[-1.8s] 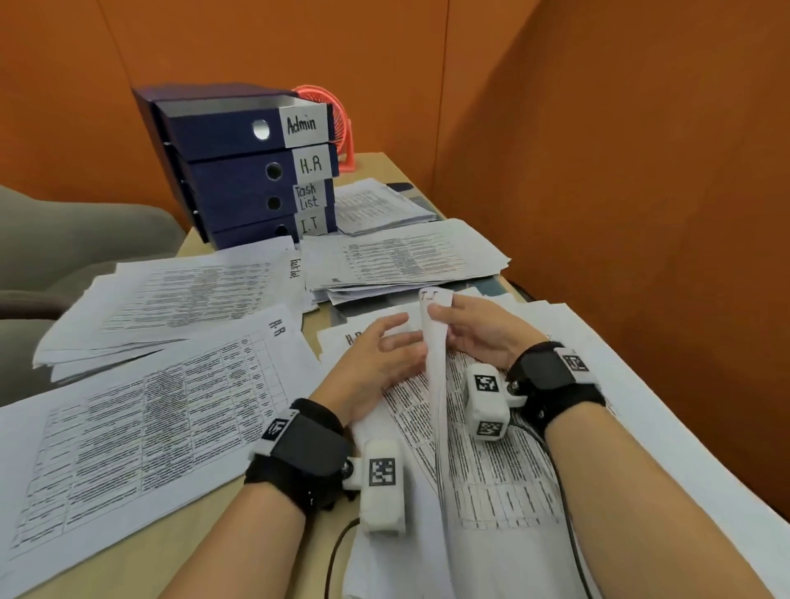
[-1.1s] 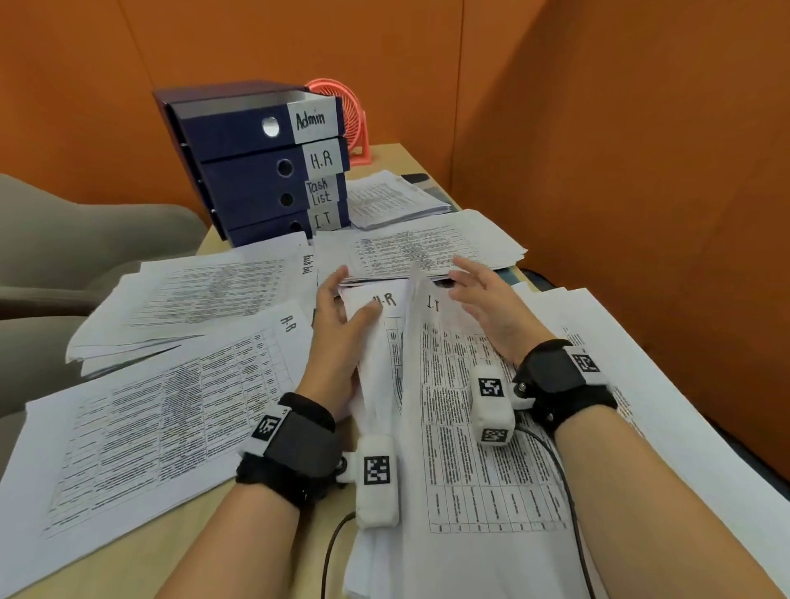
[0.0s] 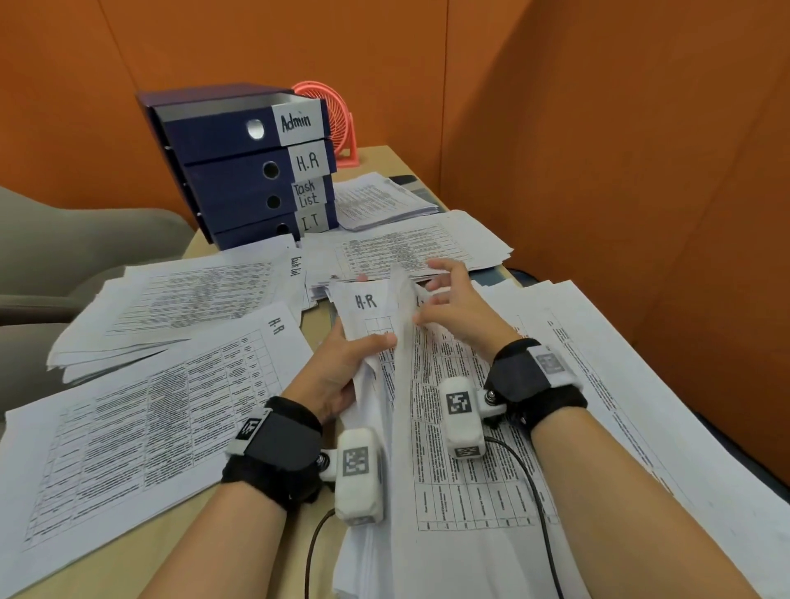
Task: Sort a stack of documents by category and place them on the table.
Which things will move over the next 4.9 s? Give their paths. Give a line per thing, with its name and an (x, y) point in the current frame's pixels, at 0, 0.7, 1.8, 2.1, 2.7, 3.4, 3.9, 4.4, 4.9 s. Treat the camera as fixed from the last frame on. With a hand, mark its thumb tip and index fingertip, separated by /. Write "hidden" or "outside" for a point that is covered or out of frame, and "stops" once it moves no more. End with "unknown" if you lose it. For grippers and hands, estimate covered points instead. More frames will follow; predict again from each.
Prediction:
bunch of printed sheets marked I.T: (475, 438) (478, 432) (475, 433) (476, 433) (478, 433) (477, 433) (479, 435) (476, 436) (362, 280)
single printed sheet marked H.R: (383, 395) (388, 391) (384, 397) (385, 397) (386, 400) (385, 397) (391, 394) (374, 429) (374, 429)
left hand: (402, 341)/(395, 298) (395, 345)/(399, 323) (403, 323)/(403, 295) (407, 327)/(409, 300) (407, 333)/(406, 299) (398, 333)/(409, 296) (389, 329)/(350, 247) (440, 372)/(426, 319) (339, 303)/(325, 280)
right hand: (416, 314)/(425, 264) (432, 296)/(423, 262) (435, 279)/(429, 267) (422, 268)/(428, 273) (427, 284)/(431, 272) (458, 300)/(432, 255) (438, 279)/(435, 276) (432, 275)/(424, 268) (416, 250)/(427, 233)

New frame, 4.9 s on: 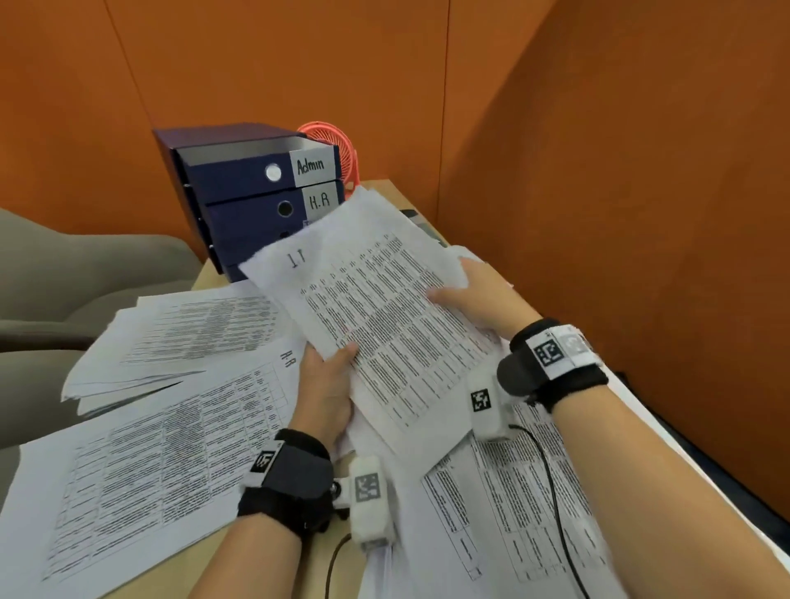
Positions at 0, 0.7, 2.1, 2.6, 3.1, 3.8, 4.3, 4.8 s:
bunch of printed sheets marked I.T: (377, 321) (440, 189) (383, 236) stops
single printed sheet marked I.T: (543, 488) (543, 488) (530, 473) (520, 475) (518, 475) (518, 486) (523, 472) (491, 464)
single printed sheet marked H.R: (444, 500) (423, 463) (422, 462) (418, 457) (413, 458) (427, 454) (428, 441) (428, 441)
left hand: (351, 340)/(337, 317) (340, 346)/(336, 328) (348, 341)/(360, 342) (355, 340)/(362, 340) (374, 345)/(360, 325) (362, 340)/(362, 358) (426, 360)/(424, 342) (408, 346)/(400, 318)
right hand: (425, 291)/(434, 274) (482, 254)/(479, 260) (466, 355)/(443, 324) (472, 358)/(453, 349) (465, 361)/(461, 359) (502, 342)/(492, 347) (473, 335)/(472, 341) (440, 300)/(412, 307)

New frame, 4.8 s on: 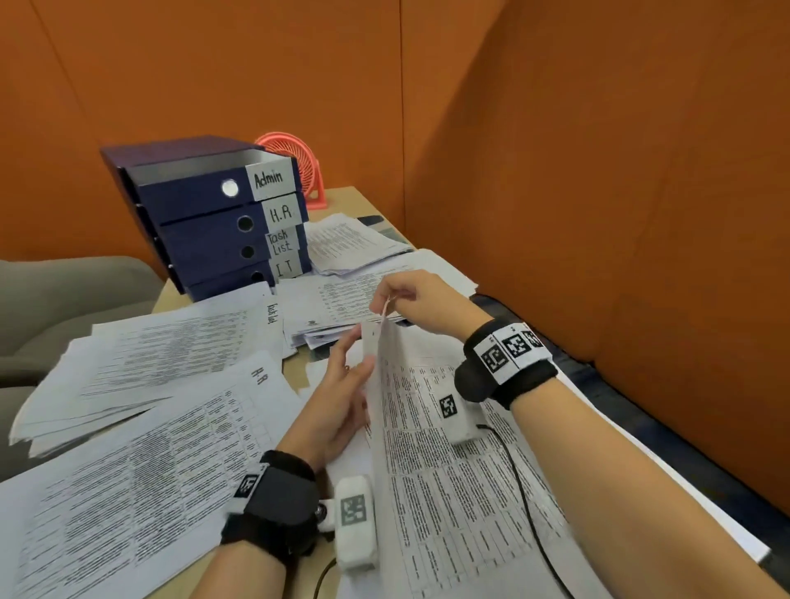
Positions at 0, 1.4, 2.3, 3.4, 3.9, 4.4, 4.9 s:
single printed sheet marked I.T: (463, 463) (444, 421) (266, 338) (247, 318) (392, 220) (337, 238) (340, 240)
single printed sheet marked Task List: hidden (355, 345) (231, 246) (179, 344) stops
single printed sheet marked H.R: (397, 448) (397, 448) (397, 448) (397, 448) (399, 417) (391, 409) (410, 457)
left hand: (377, 353)/(368, 326) (384, 380)/(376, 354) (285, 375)/(272, 372) (288, 360)/(291, 361) (331, 375)/(336, 346) (318, 358)/(319, 340) (313, 339)/(320, 339)
right hand: (406, 306)/(379, 315) (403, 239)/(348, 241) (335, 222)/(323, 210) (327, 285)/(338, 287) (412, 260)/(414, 259) (367, 254)/(372, 249) (362, 350)/(342, 327)

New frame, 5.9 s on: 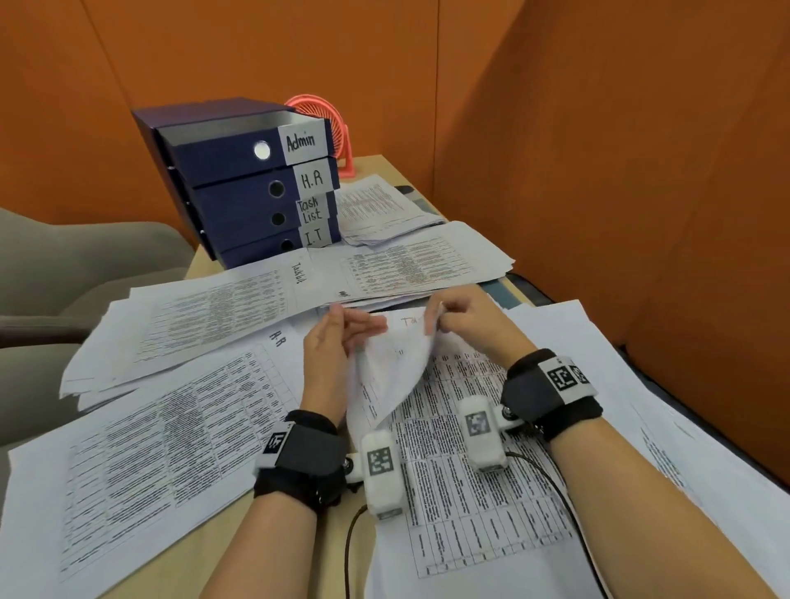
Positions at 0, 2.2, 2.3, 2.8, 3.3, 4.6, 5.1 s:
single printed sheet marked H.R: (469, 451) (166, 419) stops
bunch of printed sheets marked Task List: (393, 358) (489, 454) (486, 445) (483, 429) (488, 438) (493, 434) (493, 434)
left hand: (339, 307)/(368, 320) (368, 345)/(372, 338) (383, 342)/(387, 324) (370, 324)/(368, 303) (393, 321)/(391, 298) (414, 333)/(404, 297) (411, 335)/(414, 314)
right hand: (441, 324)/(423, 328) (326, 302)/(324, 293) (385, 287)/(377, 278) (484, 310)/(472, 306) (457, 339)/(422, 306) (459, 320)/(450, 309) (459, 321)/(444, 288)

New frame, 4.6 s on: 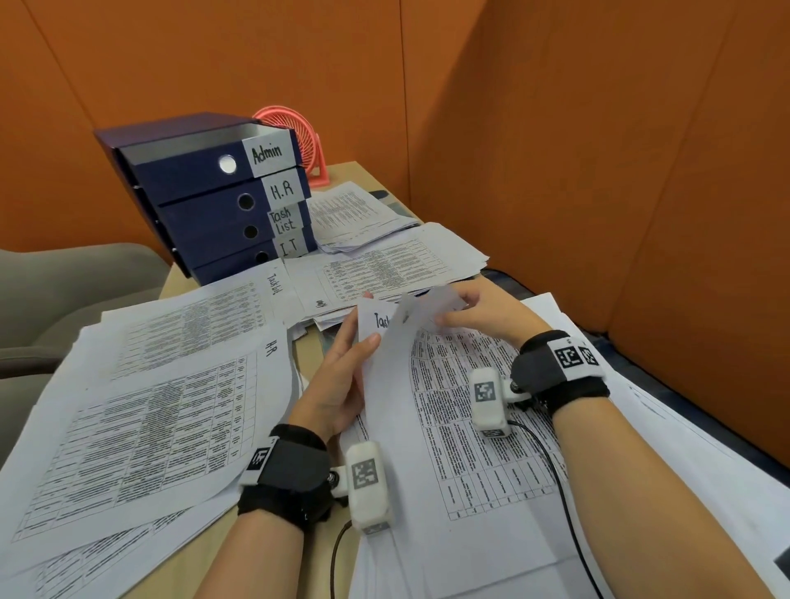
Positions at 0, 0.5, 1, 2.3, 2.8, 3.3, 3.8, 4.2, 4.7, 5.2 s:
bunch of printed sheets marked Task List: (469, 430) (469, 430) (471, 430) (470, 429) (470, 338) (358, 194) (197, 309) (199, 333) stops
bunch of printed sheets marked H.R: hidden hidden hidden hidden (449, 450) (449, 450) (449, 450) (449, 450) (512, 455) (481, 452)
left hand: (388, 336)/(376, 300) (384, 338)/(388, 316) (373, 338)/(386, 327) (415, 390)/(426, 346) (389, 348)/(393, 329) (345, 353)/(350, 327) (349, 351)/(342, 338) (338, 331)/(337, 323) (352, 342)/(353, 326) (359, 336)/(351, 321)
right hand: (432, 319)/(424, 309) (434, 321)/(416, 288) (445, 318)/(442, 315) (436, 328)/(432, 314) (508, 211)/(510, 209) (459, 224)/(460, 216) (300, 263)/(303, 266) (361, 295)/(337, 276) (490, 312)/(483, 310) (459, 300)/(447, 312)

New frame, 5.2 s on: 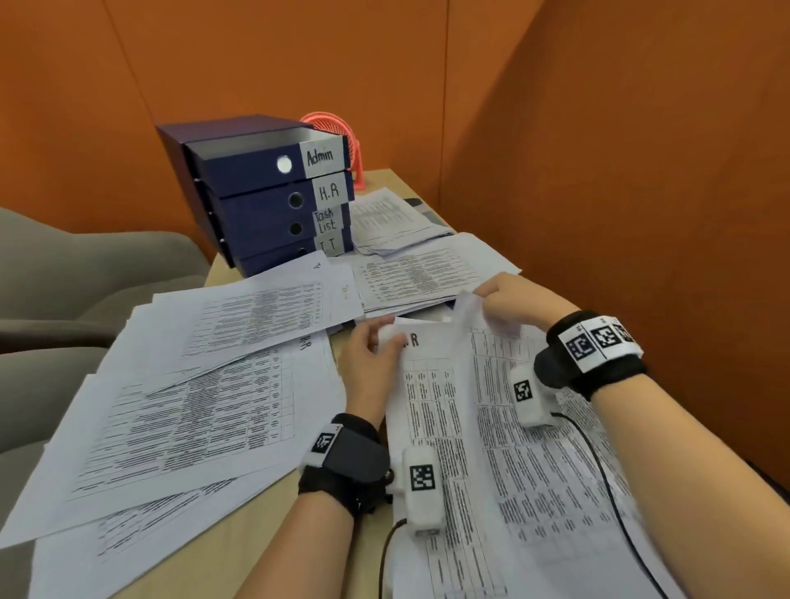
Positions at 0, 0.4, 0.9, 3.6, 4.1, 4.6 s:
bunch of printed sheets marked H.R: (518, 451) (524, 443) (515, 435) (231, 475) (254, 436) (244, 421)
left hand: (400, 334)/(394, 318) (378, 319)/(398, 315) (405, 335)/(383, 314) unknown
right hand: (498, 307)/(485, 318) (497, 310)/(493, 302) (491, 322)/(464, 306) (351, 376)/(336, 383) (354, 314)/(348, 309) (393, 288)/(390, 283)

